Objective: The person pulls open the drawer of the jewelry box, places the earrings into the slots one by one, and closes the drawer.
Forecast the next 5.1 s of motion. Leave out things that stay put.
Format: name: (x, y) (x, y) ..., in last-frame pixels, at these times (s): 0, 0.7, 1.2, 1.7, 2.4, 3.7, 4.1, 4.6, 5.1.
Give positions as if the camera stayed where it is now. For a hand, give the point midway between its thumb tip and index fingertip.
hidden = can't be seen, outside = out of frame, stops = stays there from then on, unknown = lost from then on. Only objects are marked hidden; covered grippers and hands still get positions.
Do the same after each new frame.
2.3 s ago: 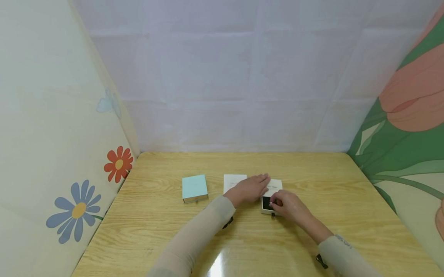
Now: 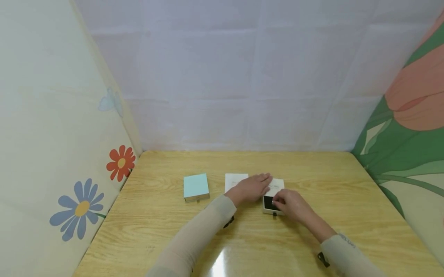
right hand: (278, 206) (280, 207) (278, 206) (279, 208) (275, 208) (276, 205) (285, 200) (283, 216) (279, 218)

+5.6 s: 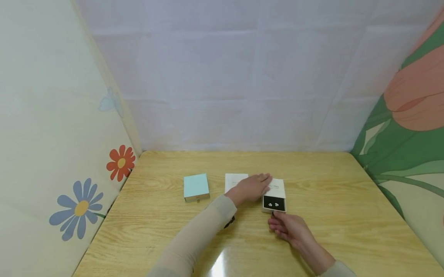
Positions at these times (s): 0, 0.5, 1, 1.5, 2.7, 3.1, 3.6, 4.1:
right hand: (276, 217) (275, 218) (275, 216) (276, 213) (276, 208) (276, 207) stops

